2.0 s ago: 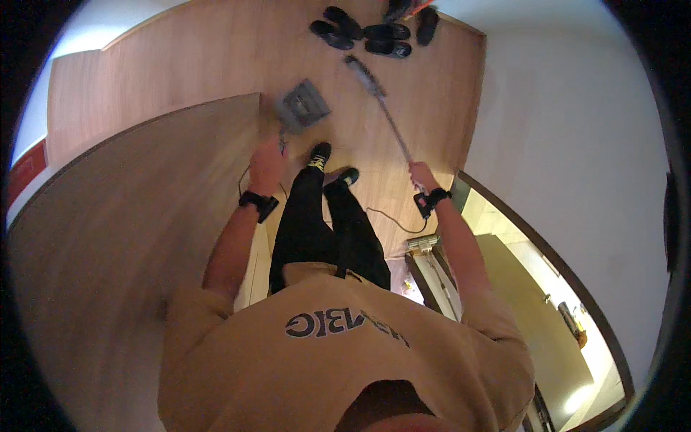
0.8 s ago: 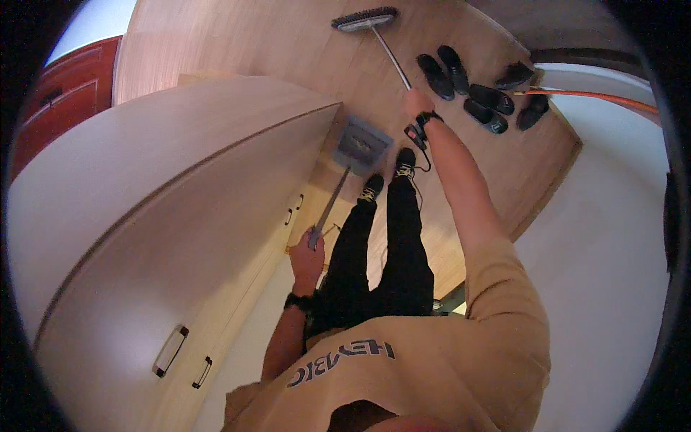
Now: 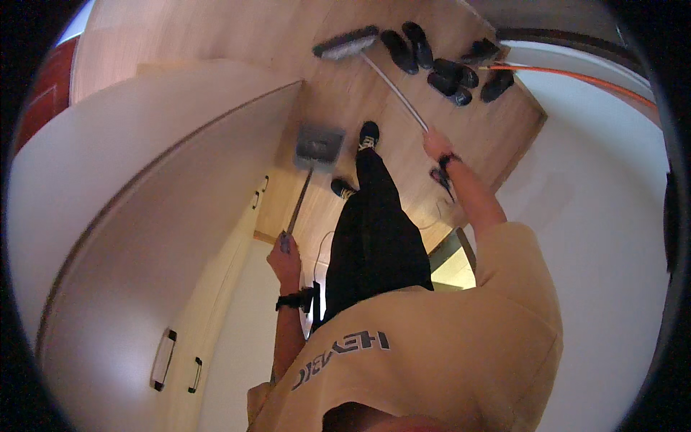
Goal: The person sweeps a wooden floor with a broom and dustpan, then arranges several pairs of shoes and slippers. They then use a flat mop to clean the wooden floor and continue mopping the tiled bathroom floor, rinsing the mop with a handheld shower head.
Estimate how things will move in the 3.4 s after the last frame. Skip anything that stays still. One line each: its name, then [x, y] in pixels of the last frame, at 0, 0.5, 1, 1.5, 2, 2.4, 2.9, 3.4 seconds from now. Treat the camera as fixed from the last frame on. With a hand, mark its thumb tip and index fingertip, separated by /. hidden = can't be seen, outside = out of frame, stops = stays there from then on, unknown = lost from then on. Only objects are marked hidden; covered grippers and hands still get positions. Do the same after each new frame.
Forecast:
broom with metal handle: [364, 56] [379, 132] [333, 130] [299, 224] [335, 189] [414, 160] [440, 171] [478, 224]
gray long-handled dustpan: [318, 148] [309, 196] [297, 249] [304, 273] [320, 240] [347, 231] [409, 236] [416, 247]
left hand: [291, 236]/[284, 232] [291, 268]/[286, 265] [302, 305]/[296, 301] [304, 319]/[301, 316] [308, 301]/[303, 298] [310, 295]/[305, 291] [339, 290]/[332, 281] [357, 281]/[351, 268]
right hand: [424, 133]/[430, 135] [437, 189]/[444, 192] [385, 183]/[390, 180] [364, 235]/[371, 237] [407, 186]/[407, 182] [474, 203]/[476, 201] [447, 232]/[449, 232] [450, 303]/[448, 303]

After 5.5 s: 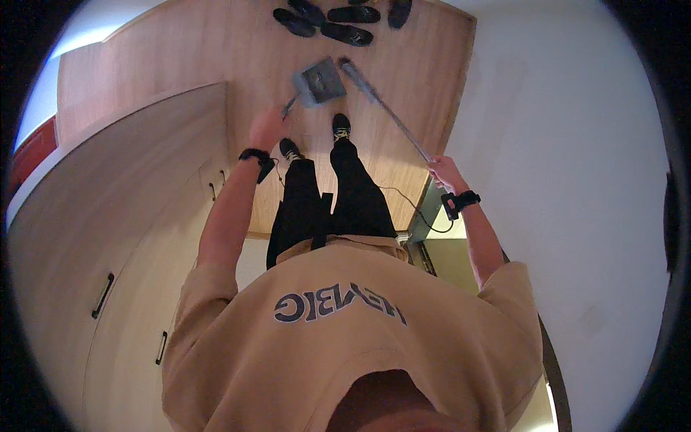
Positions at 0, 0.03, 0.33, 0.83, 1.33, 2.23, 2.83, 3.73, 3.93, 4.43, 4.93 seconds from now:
broom with metal handle: [376, 97] [385, 96] [397, 88] [317, 100] [326, 162] [382, 185] [356, 201] [329, 206] [379, 212] [303, 205] [245, 229]
gray long-handled dustpan: [317, 83] [316, 86] [290, 95] [242, 126] [249, 156] [307, 189] [318, 210] [296, 212] [283, 216] [261, 212] [230, 233]
left hand: [293, 115]/[289, 110] [287, 118]/[282, 114] [276, 136]/[271, 133] [222, 171]/[220, 163] [234, 181]/[231, 172] [246, 218]/[242, 209] [278, 223]/[272, 215] [258, 233]/[254, 225] [249, 244]/[246, 235] [244, 237]/[242, 229] [223, 247]/[223, 239]
right hand: [427, 165]/[432, 170] [429, 163]/[434, 168] [392, 135]/[397, 135] [367, 183]/[368, 180] [317, 206]/[320, 206] [352, 216]/[354, 215] [347, 252]/[348, 253] [342, 259]/[342, 257] [363, 255]/[363, 256] [292, 242]/[296, 244] [282, 266]/[284, 269]

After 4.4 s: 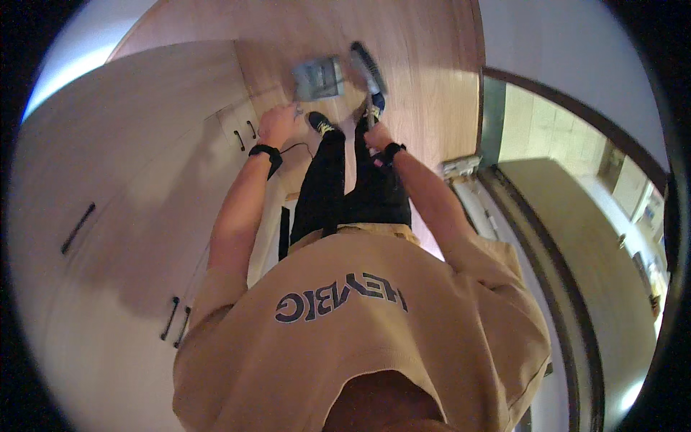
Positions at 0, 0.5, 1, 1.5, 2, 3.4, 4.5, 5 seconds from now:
broom with metal handle: [369, 86] [300, 89] [212, 131] [237, 195] [255, 228] [279, 235] [277, 217] hidden
gray long-handled dustpan: [317, 79] [312, 93] [297, 93] [270, 106] [281, 124] [291, 171] stops
left hand: [298, 119]/[293, 111] [266, 138]/[267, 135] [275, 115]/[288, 116] [264, 139]/[278, 141] [304, 154]/[305, 152] [279, 247]/[285, 248] [285, 231]/[286, 232] [232, 107]/[232, 117]
right hand: [364, 137]/[369, 140] [367, 129]/[371, 136] [252, 142]/[257, 135] [257, 190]/[258, 185] [288, 226]/[288, 224] [399, 90]/[404, 90] [472, 119]/[471, 124] [485, 47]/[481, 67]

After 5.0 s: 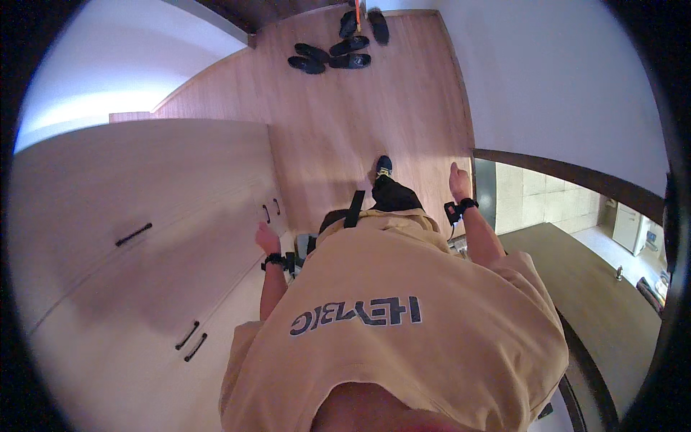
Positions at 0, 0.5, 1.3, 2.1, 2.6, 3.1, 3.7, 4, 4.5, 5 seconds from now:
pair of black leather shoes: [309, 59] [309, 59] [309, 69] [324, 58] [405, 44] [423, 47] [434, 53] [436, 60] [440, 61] [446, 58]
left hand: [264, 221]/[264, 226] [262, 132]/[267, 134] [312, 57]/[301, 52] [332, 43]/[324, 44] [413, 35]/[413, 32] [428, 42]/[433, 42] [441, 52]/[442, 49] [434, 58]/[430, 53] [439, 53]/[435, 57] [435, 56]/[431, 58]
right hand: [453, 161]/[452, 179] [460, 156]/[454, 159] [401, 85]/[401, 80] [414, 66]/[414, 64] [421, 57]/[422, 58] [416, 63]/[417, 61] [429, 63]/[429, 63] [430, 62]/[430, 63] [435, 66]/[435, 64] [436, 66]/[436, 65]

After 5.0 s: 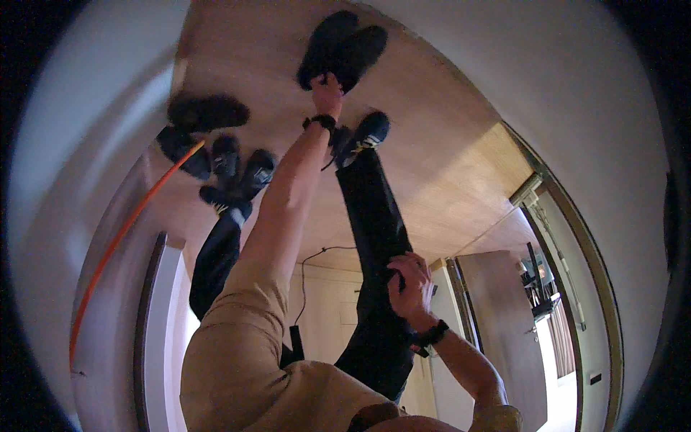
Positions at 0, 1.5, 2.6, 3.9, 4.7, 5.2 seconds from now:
pair of black leather shoes: [342, 52] [398, 86] stops
pair of black slippers with white logos: [242, 168] [255, 176] [258, 58] [275, 36] [334, 45] [352, 48]
left hand: [332, 78]/[328, 79] [265, 177]/[268, 175] [283, 82]/[283, 88] [299, 32]/[278, 37] [341, 67]/[314, 64] [161, 192]/[154, 193]
right hand: [398, 276]/[394, 265] [391, 278]/[386, 268] [406, 276]/[400, 265] [412, 275]/[407, 265] [412, 274]/[406, 264] [404, 260]/[402, 254]

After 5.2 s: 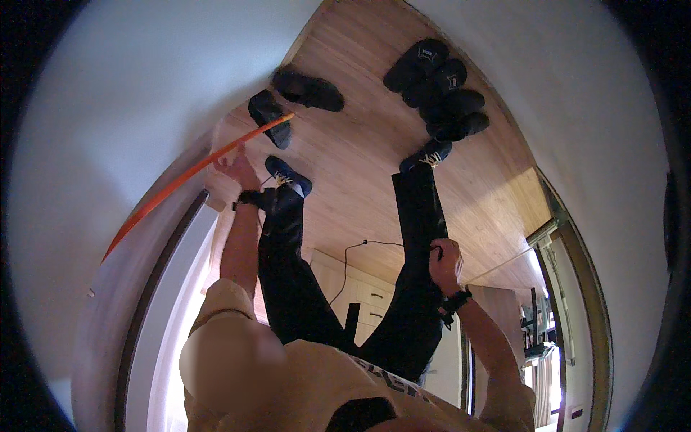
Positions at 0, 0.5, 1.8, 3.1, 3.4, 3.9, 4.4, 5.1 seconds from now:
pair of black slippers with white logos: [425, 73] [425, 73] [425, 73] [425, 73] [425, 73] [428, 78] [418, 75] [412, 72]
long orange stick: [189, 173] [207, 197] [192, 168] outside outside stops
left hand: [240, 145]/[229, 145] [284, 146]/[286, 148] [380, 124]/[377, 129] outside [364, 93]/[346, 76] [416, 86]/[406, 72] [418, 76]/[407, 67] [413, 76]/[396, 70]
right hand: [437, 249]/[436, 244] [425, 245]/[426, 243] [426, 241]/[426, 239] [426, 245]/[427, 241] [432, 214]/[427, 215] [429, 130]/[434, 128] [443, 128]/[449, 130] [443, 124]/[445, 130]

